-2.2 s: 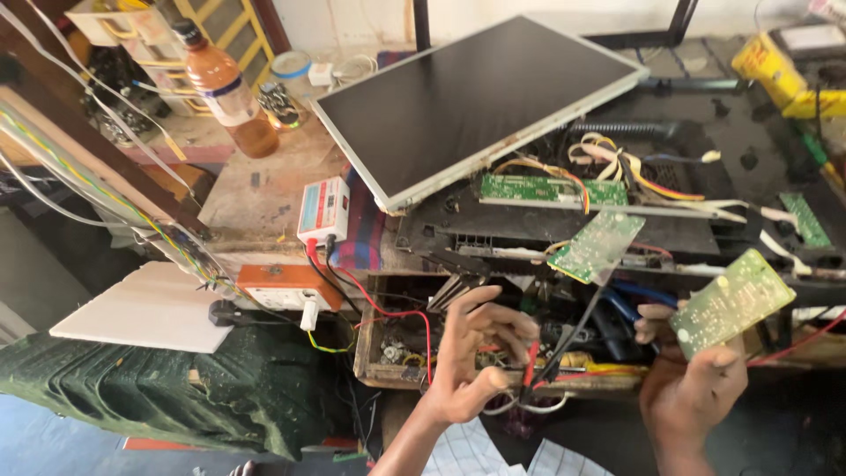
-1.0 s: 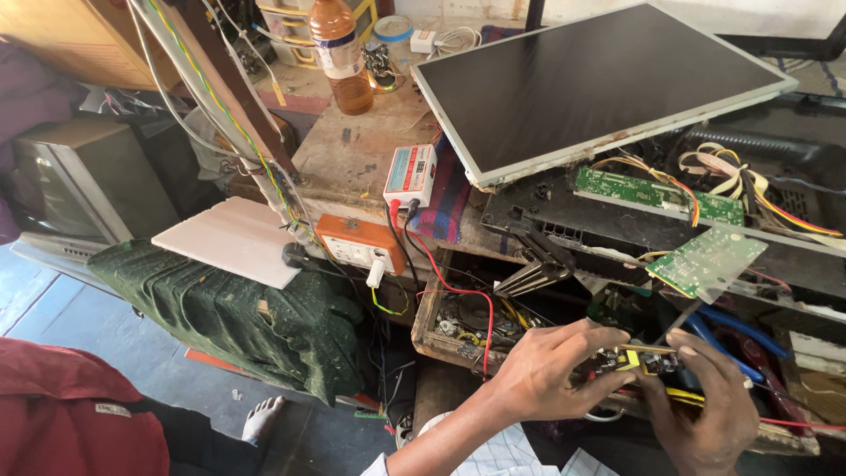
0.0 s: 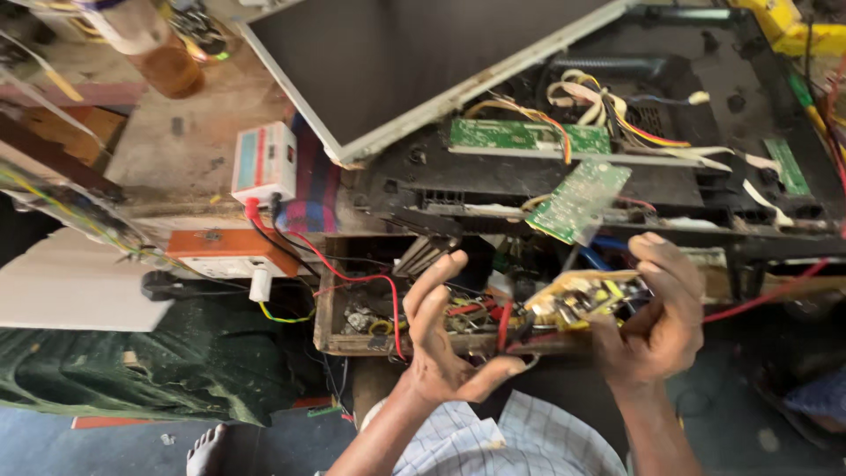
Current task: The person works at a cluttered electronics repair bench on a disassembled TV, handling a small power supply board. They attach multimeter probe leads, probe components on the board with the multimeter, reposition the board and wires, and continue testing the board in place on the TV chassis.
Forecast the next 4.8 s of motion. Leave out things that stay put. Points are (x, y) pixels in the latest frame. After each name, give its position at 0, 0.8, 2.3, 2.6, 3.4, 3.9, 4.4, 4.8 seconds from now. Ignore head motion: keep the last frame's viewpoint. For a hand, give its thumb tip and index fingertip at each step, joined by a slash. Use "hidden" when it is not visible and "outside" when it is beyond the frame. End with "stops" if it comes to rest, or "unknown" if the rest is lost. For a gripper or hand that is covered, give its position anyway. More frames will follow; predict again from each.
small brown power supply board: (588, 299) (666, 195) (511, 312) (511, 315) (434, 291) (408, 284) (411, 288) (433, 294)
left hand: (522, 367)/(438, 286) (518, 366)/(414, 292) (531, 345)/(527, 301) (529, 340)/(528, 298) (447, 305)/(436, 270) (431, 304)/(410, 275) (431, 298)/(418, 264) (456, 308)/(449, 278)
right hand: (590, 311)/(652, 272) (651, 229)/(693, 195) (522, 318)/(549, 282) (518, 320)/(545, 284) (685, 383)/(694, 254) (806, 342)/(661, 228) outside/(717, 134) (757, 359)/(803, 217)

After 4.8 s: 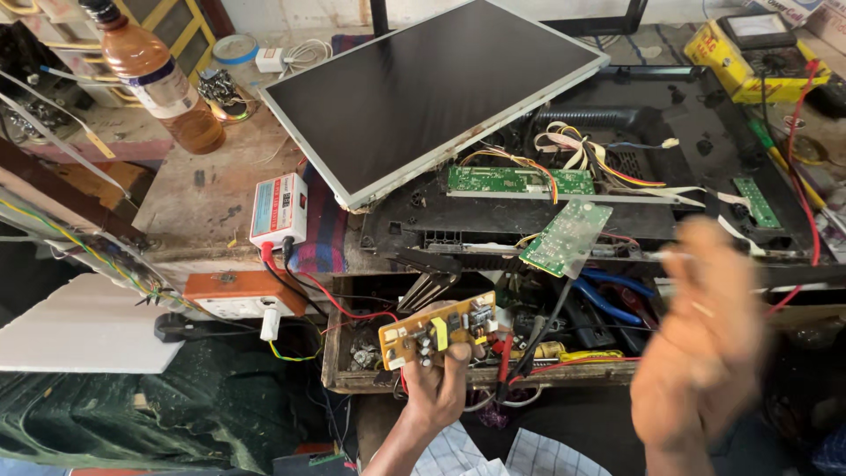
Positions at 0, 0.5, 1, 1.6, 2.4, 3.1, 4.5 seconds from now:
small brown power supply board: (439, 332) (448, 329) (451, 327) (465, 327) (496, 331) (499, 347) (496, 343)
left hand: (461, 344)/(454, 316) (467, 337)/(463, 315) (468, 334)/(473, 321) (485, 339)/(483, 329) (514, 352)/(496, 301) (516, 372)/(499, 318) (515, 372)/(486, 323)
right hand: (730, 376)/(756, 250) (567, 161)/(535, 122) (501, 159)/(489, 116) (707, 356)/(634, 356) (552, 336)/(557, 322) (531, 363)/(540, 305) (556, 355)/(599, 291)

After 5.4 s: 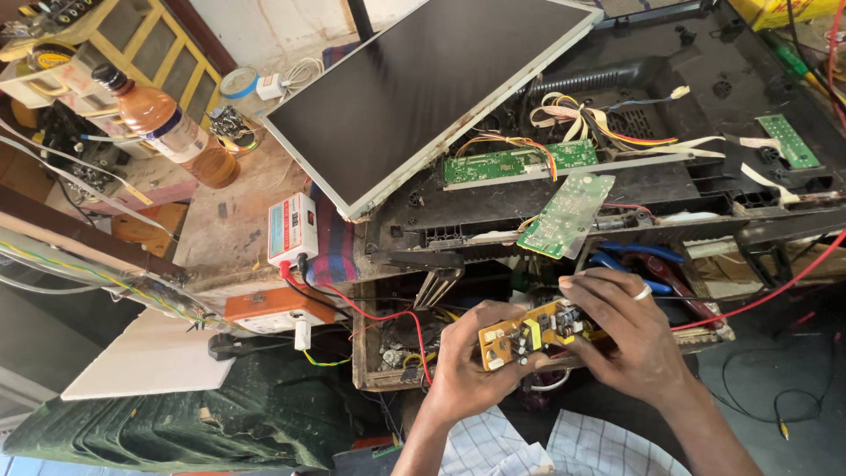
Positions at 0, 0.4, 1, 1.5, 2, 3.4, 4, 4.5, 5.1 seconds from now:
small brown power supply board: (533, 333) (534, 326) (532, 318) (532, 316) (530, 316) (532, 316) (709, 271) (707, 260) (652, 270)
left hand: (546, 362)/(522, 310) (532, 352)/(500, 298) (528, 342)/(490, 287) (527, 340)/(490, 286) (526, 339)/(489, 285) (529, 342)/(488, 286) (377, 369)/(372, 269) (411, 370)/(372, 277) (462, 340)/(472, 295)
right hand: (565, 340)/(567, 283) (573, 337)/(579, 284) (566, 333)/(581, 281) (567, 330)/(580, 280) (566, 333)/(579, 280) (567, 332)/(581, 281) (659, 314)/(673, 267) (658, 310)/(672, 271) (622, 311)/(657, 279)

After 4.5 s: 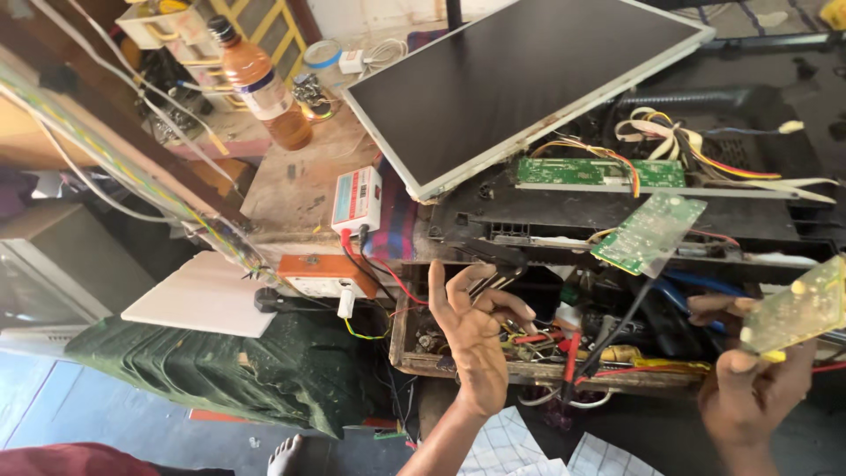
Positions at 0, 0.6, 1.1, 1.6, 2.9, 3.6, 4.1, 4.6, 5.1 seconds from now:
small brown power supply board: (797, 309) (723, 310) (734, 306) (740, 299) (738, 302) (740, 298) (742, 297) (732, 306) (717, 313)
left hand: (466, 356)/(433, 261) (515, 339)/(528, 297) (507, 321)/(515, 298) (413, 221)/(406, 217) (420, 211)/(412, 209) (404, 205)/(401, 194) (413, 202)/(411, 210) (425, 198)/(425, 193) (462, 186)/(461, 173)
right hand: (730, 351)/(749, 314) (681, 345)/(725, 320) (687, 341)/(724, 320) (690, 340)/(723, 314) (688, 338)/(725, 315) (691, 340)/(724, 320) (691, 338)/(727, 316) (688, 340)/(726, 318) (681, 344)/(720, 316)

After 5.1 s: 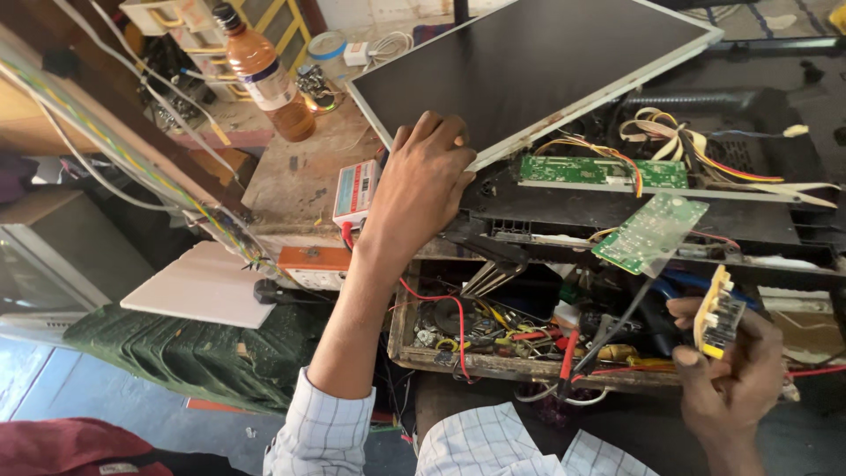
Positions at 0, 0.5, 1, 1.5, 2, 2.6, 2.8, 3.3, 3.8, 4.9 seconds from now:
small brown power supply board: (718, 313) (703, 317) (694, 323) (688, 321) (686, 319) (684, 321) (683, 321) (675, 323) (687, 323) (654, 324)
left hand: (467, 181)/(467, 168) (509, 158)/(504, 150) (524, 139)/(517, 141) (525, 138)/(521, 128) (530, 113)/(533, 124) (551, 120)/(541, 117) (545, 126)/(537, 130) (514, 148)/(503, 141) (516, 152)/(495, 145) (519, 366)/(508, 356)
right hand: (681, 343)/(720, 316) (676, 349)/(717, 312) (667, 348)/(707, 315) (664, 346)/(704, 316) (663, 348)/(703, 312) (663, 348)/(703, 313) (663, 351)/(703, 313) (659, 354)/(696, 317) (666, 351)/(704, 315) (643, 353)/(683, 313)

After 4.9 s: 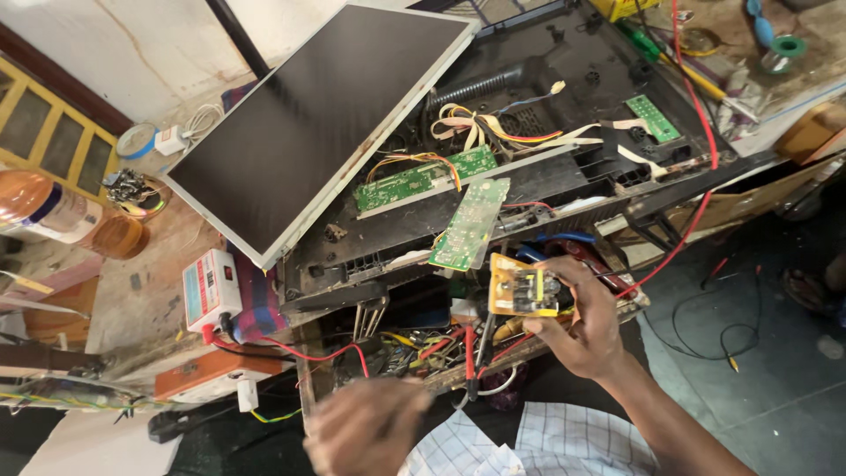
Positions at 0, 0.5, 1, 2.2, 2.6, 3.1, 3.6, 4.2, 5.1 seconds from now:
small brown power supply board: (526, 288) (460, 357) (408, 366) (464, 355) (446, 331) (424, 127) (445, 107) (462, 46) (470, 46)
thin gray wire with white connector: (534, 99) (534, 99) (534, 99) (537, 95) (504, 90) (527, 114) (512, 97) (501, 99) (509, 94)
left hand: (424, 387)/(406, 386) (495, 388)/(466, 327) (414, 395)/(425, 335) (477, 391)/(468, 312) (434, 374)/(444, 283) (400, 95)/(440, 152) (439, 70)/(466, 107) (452, 20)/(445, 24) (448, 29)/(441, 19)
right hand: (527, 318)/(544, 268) (502, 360)/(496, 305) (674, 355)/(599, 298) (565, 86)/(560, 71) (520, 62)/(516, 58) (535, 104)/(520, 108) (534, 91)/(515, 88) (521, 99)/(515, 80) (527, 88)/(529, 62)

